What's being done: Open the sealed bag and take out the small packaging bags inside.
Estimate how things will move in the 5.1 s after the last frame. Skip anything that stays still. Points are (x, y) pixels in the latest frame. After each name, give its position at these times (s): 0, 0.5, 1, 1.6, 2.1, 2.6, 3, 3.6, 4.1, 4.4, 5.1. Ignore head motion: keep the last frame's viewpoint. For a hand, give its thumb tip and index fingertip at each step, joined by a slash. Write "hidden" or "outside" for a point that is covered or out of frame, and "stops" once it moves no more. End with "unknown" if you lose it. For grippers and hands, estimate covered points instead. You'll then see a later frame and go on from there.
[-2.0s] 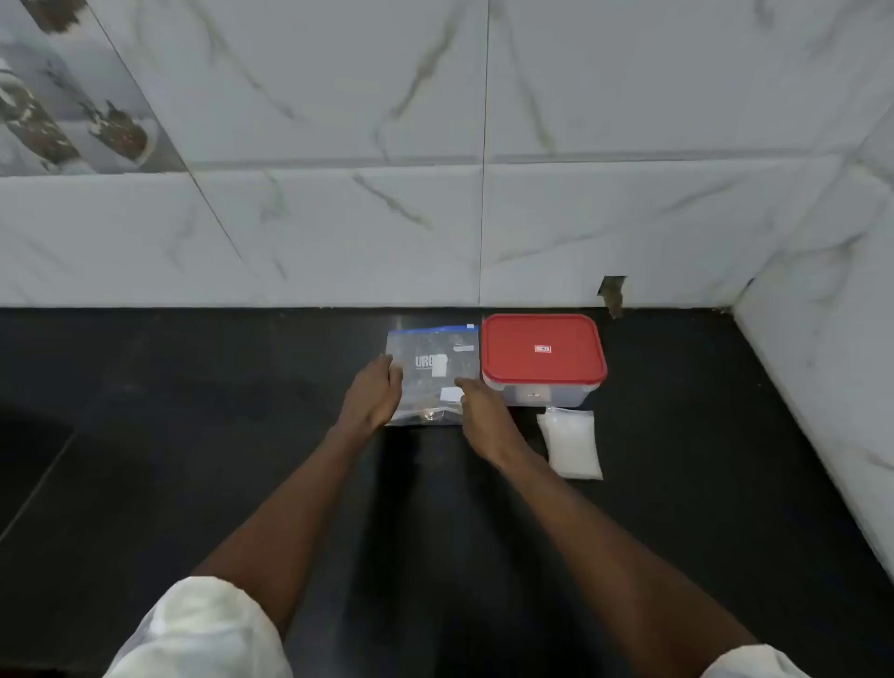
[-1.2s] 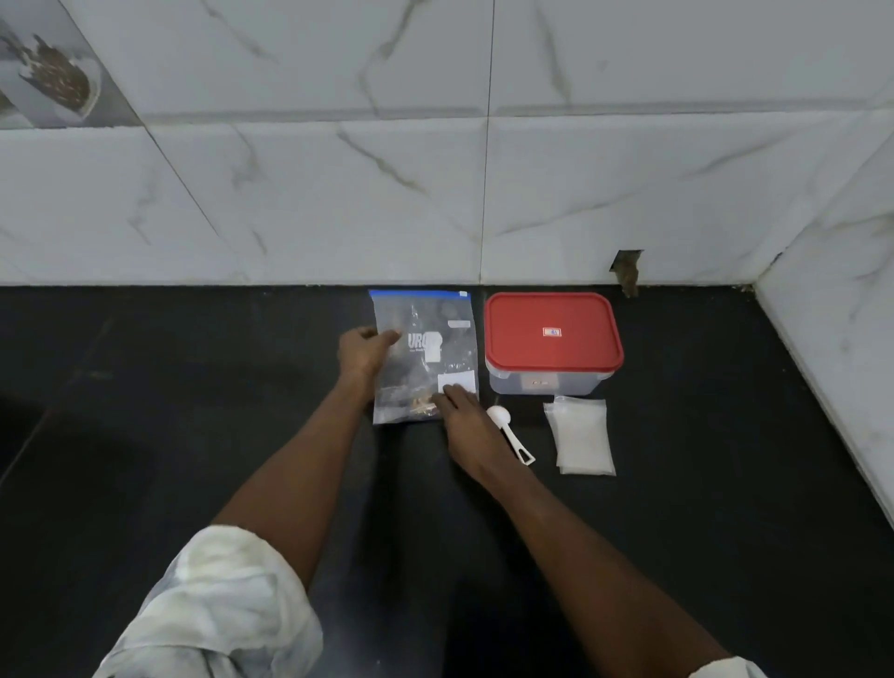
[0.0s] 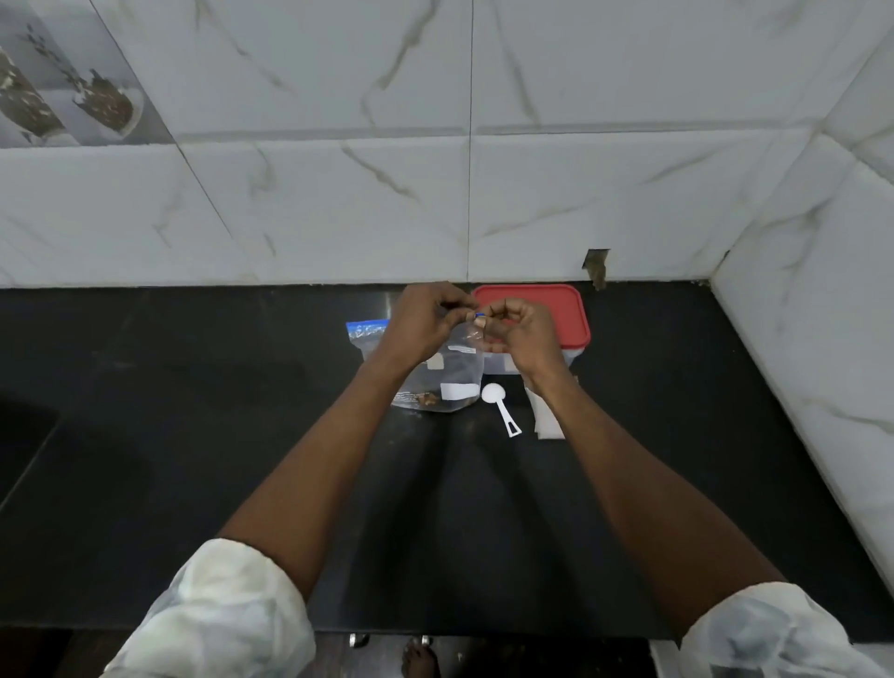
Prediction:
clear zip bag with blue seal: (430, 370) (437, 364) (446, 372) (473, 383) (463, 388) (468, 398) (461, 410) (469, 397) (472, 407) (468, 401) (465, 413)
left hand: (471, 311)/(474, 302) (431, 310)/(449, 296) (385, 318)/(404, 288) (458, 357)/(453, 358) (432, 406)/(439, 385) (461, 387)/(469, 391) (440, 385)/(456, 382) (446, 358)/(477, 380) (439, 391)/(453, 385) (437, 368)/(456, 374) (439, 391)/(453, 392)
right hand: (475, 323)/(478, 321) (493, 333)/(495, 329) (516, 347)/(516, 343) (495, 349)/(497, 340) (486, 353)/(476, 362) (479, 376)/(465, 374) (471, 378)/(465, 379) (465, 373)/(458, 378) (463, 374)/(458, 384) (475, 356)/(474, 374) (511, 414)/(500, 403)

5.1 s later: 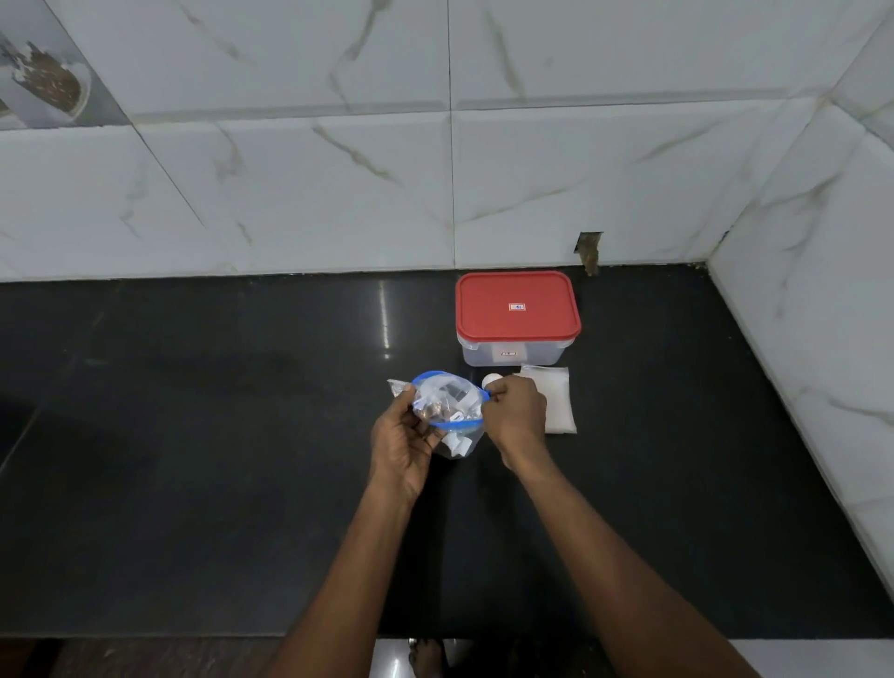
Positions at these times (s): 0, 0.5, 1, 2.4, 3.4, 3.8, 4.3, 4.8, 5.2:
clear zip bag with blue seal: (448, 411) (447, 394) (452, 403) (445, 415) (445, 417) (449, 420) (451, 414) (441, 421) (437, 430)
left hand: (420, 389)/(435, 389) (410, 380)/(427, 382) (440, 379)/(439, 379) (425, 411)/(408, 397) (414, 415)/(422, 410) (424, 424)/(421, 424) (423, 425)/(438, 411) (423, 415)/(451, 411) (408, 411)/(426, 414)
right hand: (497, 410)/(485, 399) (491, 415)/(473, 402) (459, 390)/(455, 382) (483, 392)/(478, 380) (490, 395)/(488, 381) (497, 404)/(491, 388) (469, 416)/(460, 405) (464, 412)/(449, 403) (469, 416)/(456, 411)

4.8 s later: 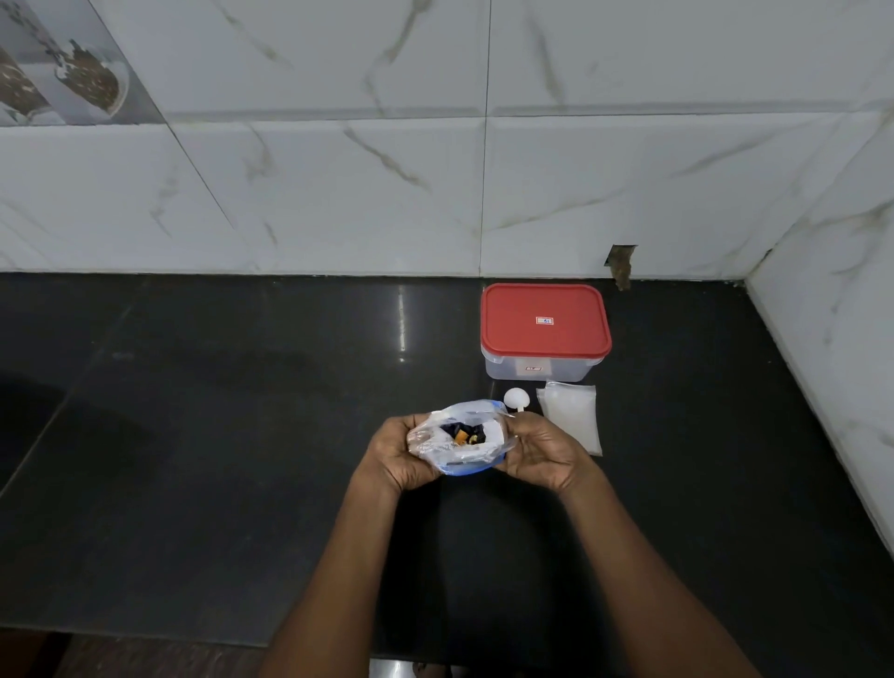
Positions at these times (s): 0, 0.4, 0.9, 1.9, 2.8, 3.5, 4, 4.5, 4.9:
clear zip bag with blue seal: (462, 438) (459, 441) (463, 439) (464, 425) (456, 430) (449, 437) (440, 430) (438, 426) (444, 412)
left hand: (444, 430)/(473, 427) (427, 423)/(445, 428) (429, 415)/(442, 422) (445, 444)/(462, 410) (439, 432)/(446, 409) (423, 437)/(433, 409) (436, 452)/(433, 401) (421, 432)/(431, 414) (430, 422)/(430, 394)
right hand: (488, 432)/(472, 420) (490, 433)/(477, 426) (498, 439)/(480, 431) (506, 415)/(494, 393) (494, 445)/(490, 427) (494, 443)/(487, 421) (476, 440)/(475, 417) (488, 425)/(485, 419) (476, 427)/(481, 408)

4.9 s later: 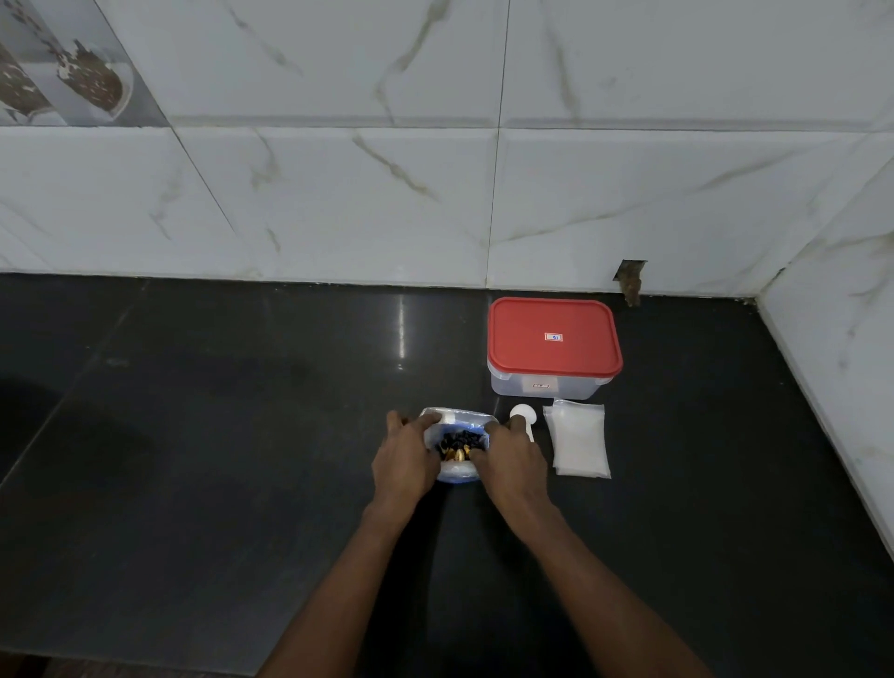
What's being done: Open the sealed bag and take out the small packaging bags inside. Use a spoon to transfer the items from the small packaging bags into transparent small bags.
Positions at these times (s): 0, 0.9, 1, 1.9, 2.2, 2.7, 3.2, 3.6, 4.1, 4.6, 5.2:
white plastic spoon: (525, 419) (525, 419) (525, 419) (525, 419) (525, 419) (525, 419) (525, 419) (525, 421) (479, 432) (453, 429) (469, 427)
small transparent pouch: hidden hidden (573, 418) (539, 437) (529, 434) (526, 426) (464, 413) (406, 426) (409, 442) (413, 444) (420, 442)
left hand: (434, 440)/(434, 410) (437, 425)/(431, 406) (430, 423)/(424, 408) (525, 432)/(524, 427) (516, 434)/(522, 422) (536, 453)/(521, 383) (485, 429)/(472, 393) (425, 433)/(411, 405) (428, 448)/(414, 418) (431, 445)/(422, 425) (439, 449)/(424, 424)
right hand: (482, 446)/(487, 426) (517, 430)/(514, 426) (563, 427)/(564, 426) (551, 461)/(543, 459) (530, 425)/(526, 415) (552, 410)/(536, 408) (541, 409)/(542, 422) (536, 435)/(541, 433) (503, 422)/(495, 420) (469, 481)/(466, 456) (483, 424)/(476, 420)

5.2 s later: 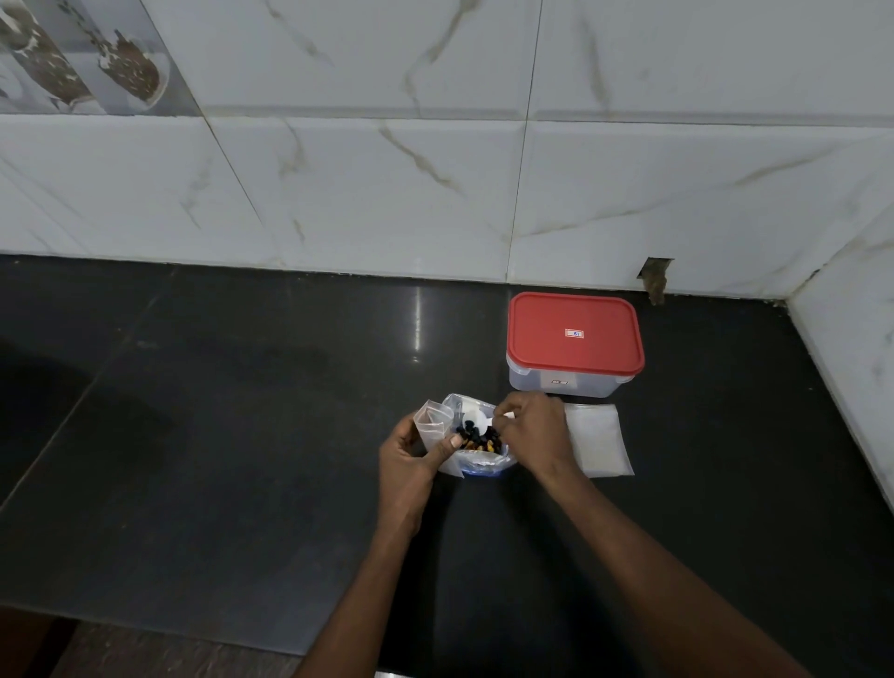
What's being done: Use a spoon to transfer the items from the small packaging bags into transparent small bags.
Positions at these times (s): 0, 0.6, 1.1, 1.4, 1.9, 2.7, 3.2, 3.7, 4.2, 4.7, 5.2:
white plastic spoon: (487, 419) (507, 415) (510, 401) (494, 401) (460, 416) (466, 398) (457, 413) (472, 405) (459, 426) (459, 410) (460, 417)
small transparent pouch: (437, 433) (459, 442) (452, 435) (433, 430) (446, 433) (433, 452) (451, 455) stops
left hand: (455, 441)/(442, 416) (482, 450)/(458, 423) (473, 427)/(458, 435) (458, 423)/(431, 413) (474, 435)/(442, 407) (458, 454)/(439, 423) (474, 460)/(455, 430) (474, 460)/(450, 428) (468, 452)/(446, 425) (466, 458)/(446, 432) (472, 458)/(449, 434)
right hand: (500, 418)/(493, 414) (526, 417)/(523, 414) (532, 404)/(528, 400) (519, 399)/(517, 395) (485, 437)/(480, 423) (493, 437)/(483, 413) (471, 420)/(465, 425) (496, 398)/(490, 390) (497, 443)/(481, 429) (485, 450)/(476, 437) (478, 421)/(473, 424)

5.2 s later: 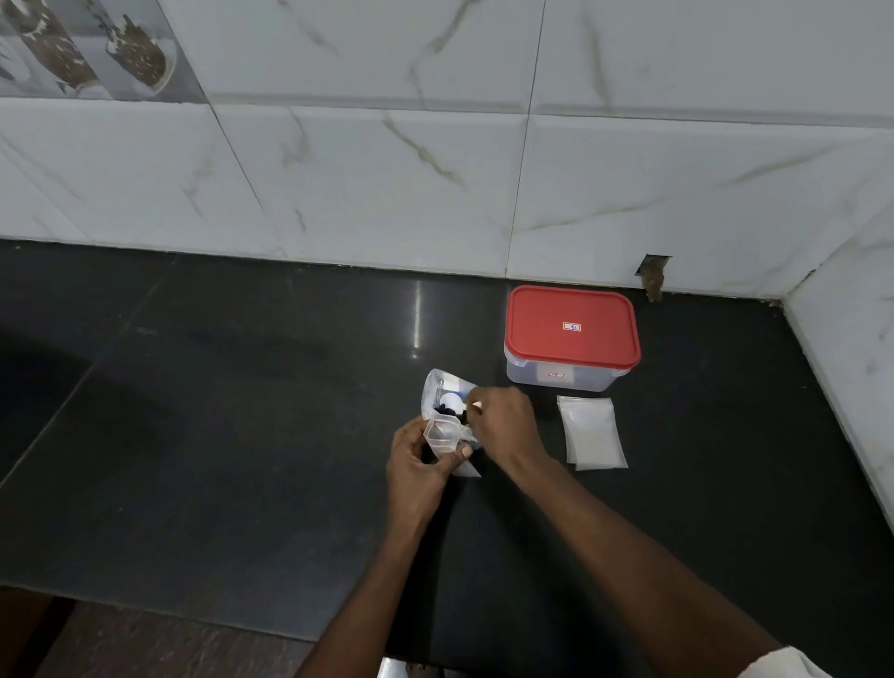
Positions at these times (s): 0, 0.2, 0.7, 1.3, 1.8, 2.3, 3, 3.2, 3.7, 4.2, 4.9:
white plastic spoon: (457, 404) (458, 404) (467, 389) (455, 405) (477, 396) (473, 397) (465, 398) stops
small transparent pouch: (447, 442) (448, 441) (449, 436) (450, 436) (442, 434) (466, 424) (505, 434) (517, 432) (531, 447) stops
left hand: (468, 446)/(446, 423) (472, 446)/(449, 419) (473, 443)/(449, 417) (476, 435)/(442, 414) (467, 442)/(439, 419) (496, 426)/(468, 409) (483, 429)/(490, 405) (489, 427)/(493, 400) (507, 421)/(505, 404) (518, 424)/(521, 430) (503, 428)/(504, 428)
right hand: (474, 410)/(469, 414) (476, 402)/(470, 407) (497, 386)/(489, 382) (495, 438)/(482, 422) (500, 401)/(495, 395) (480, 410)/(485, 401) (529, 416)/(523, 385) (535, 414)/(532, 378) (520, 422)/(520, 410) (519, 418)/(519, 415) (540, 424)/(533, 421)

